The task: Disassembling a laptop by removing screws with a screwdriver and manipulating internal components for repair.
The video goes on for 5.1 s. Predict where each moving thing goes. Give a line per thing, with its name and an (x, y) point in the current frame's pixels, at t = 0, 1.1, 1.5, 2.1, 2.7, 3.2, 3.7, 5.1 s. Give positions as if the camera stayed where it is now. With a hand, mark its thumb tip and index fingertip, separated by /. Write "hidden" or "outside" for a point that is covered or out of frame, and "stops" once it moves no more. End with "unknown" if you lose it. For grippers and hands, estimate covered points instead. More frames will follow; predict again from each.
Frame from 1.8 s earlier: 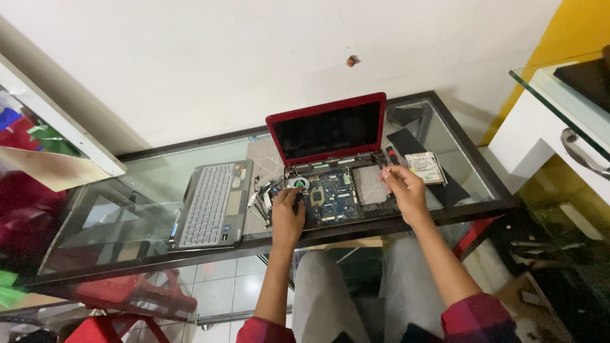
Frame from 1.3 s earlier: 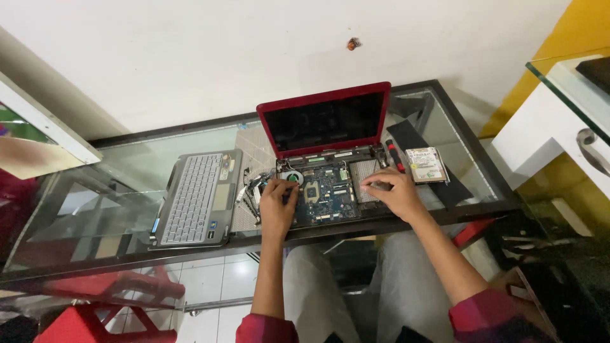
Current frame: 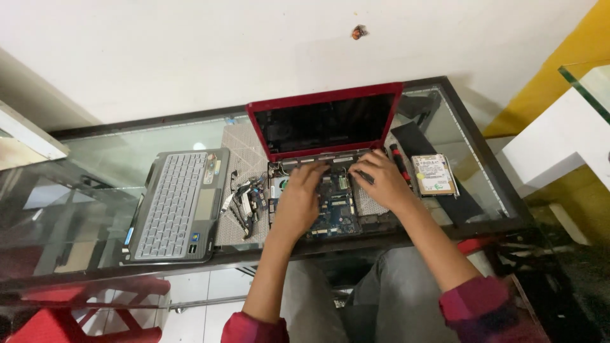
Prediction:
red and black screwdriver: (400, 164) (400, 164) (400, 164) (400, 164) (400, 164) (400, 164) (401, 171) (406, 201)
left hand: (309, 187)/(331, 167) (328, 183)/(339, 182) (328, 181)/(339, 182) (318, 175)/(332, 168) (292, 216)/(298, 210) stops
right hand: (355, 172)/(352, 172) (353, 174)/(350, 175) (352, 174)/(348, 174) (357, 162)/(354, 161) (370, 188)/(367, 188) (373, 202)/(367, 188) (408, 189)/(413, 186) (440, 199)/(433, 194)

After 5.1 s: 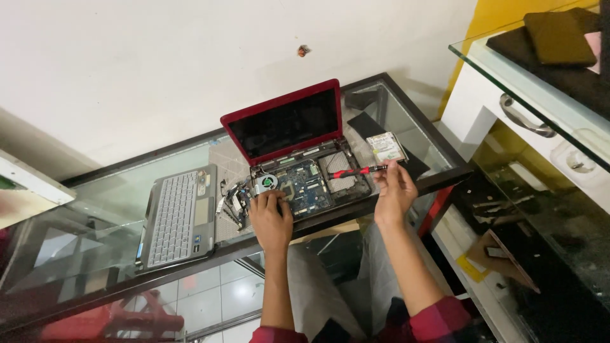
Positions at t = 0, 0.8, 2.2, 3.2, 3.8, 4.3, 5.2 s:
red and black screwdriver: (367, 171) (358, 155) (310, 152) (309, 148) (309, 153) (312, 152) (316, 141)
left hand: (280, 202)/(284, 200) (282, 200)/(284, 198) (280, 202)/(280, 198) (279, 201)/(281, 201) (303, 178)/(302, 157) (292, 175)/(292, 164) (285, 180)/(286, 174)
right hand: (393, 163)/(388, 161) (359, 180)/(356, 166) (300, 165)/(303, 152) (301, 162)/(306, 154) (297, 168)/(308, 167) (299, 160)/(306, 159) (305, 153)/(307, 148)

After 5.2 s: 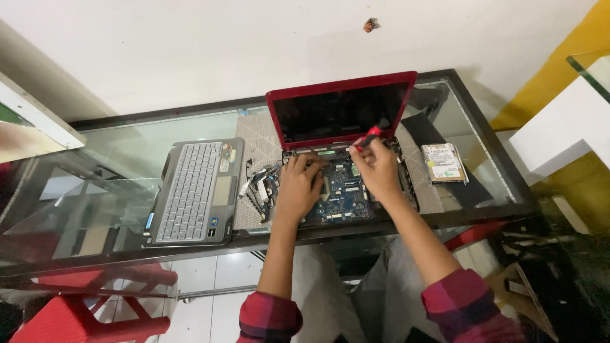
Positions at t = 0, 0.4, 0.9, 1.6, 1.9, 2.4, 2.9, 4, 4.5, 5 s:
red and black screwdriver: (367, 139) (366, 139) (362, 140) (358, 140) (360, 139) (373, 139) (395, 153) (388, 150) (382, 152) (375, 156)
right hand: (351, 150)/(354, 145) (350, 146)/(354, 141) (348, 151)/(351, 143) (346, 153)/(348, 143) (347, 152)/(354, 147) (350, 147)/(359, 144) (377, 159)/(378, 158) (372, 160)/(371, 159) (369, 161)/(372, 159) (363, 166)/(366, 161)

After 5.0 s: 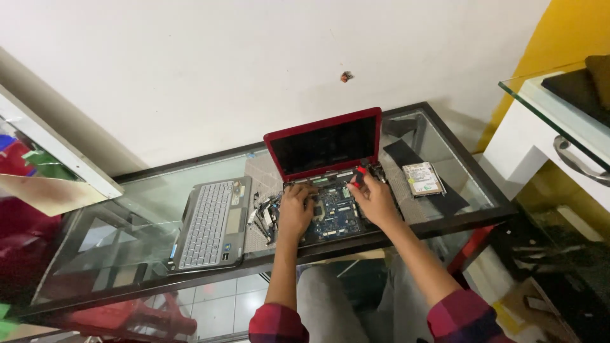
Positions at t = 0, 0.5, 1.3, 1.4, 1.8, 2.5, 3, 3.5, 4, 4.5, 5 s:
red and black screwdriver: (357, 177) (355, 190) (380, 178) (382, 176) (338, 189) (327, 199) (331, 199) (325, 198) (319, 194) (314, 195) (314, 195)
left hand: (311, 201)/(316, 196) (310, 199)/(314, 197) (327, 225)/(332, 224) (311, 221)/(318, 218) (295, 219)/(302, 212) (300, 218)/(307, 213) (306, 212)/(312, 207) (314, 218)/(318, 213) stops
right hand: (348, 187)/(351, 182) (348, 194)/(352, 188) (365, 185)/(367, 181) (367, 181)/(368, 179) (329, 200)/(327, 194) (320, 207)/(321, 202) (322, 206)/(322, 201) (314, 205)/(323, 203) (315, 199)/(314, 191) (316, 203)/(314, 199) (311, 209)/(316, 198)

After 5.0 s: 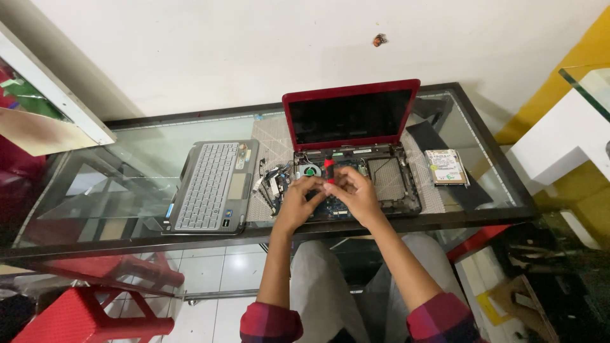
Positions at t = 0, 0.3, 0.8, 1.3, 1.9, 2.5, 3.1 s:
red and black screwdriver: (330, 171) (330, 169) (330, 168) (330, 170) (351, 164) (342, 151) (341, 154)
right hand: (324, 187)/(331, 175) (328, 181)/(330, 175) (333, 178)/(330, 172) (333, 178)/(332, 175) (339, 175)/(340, 164) (335, 163)/(335, 153) (336, 164)/(333, 154)

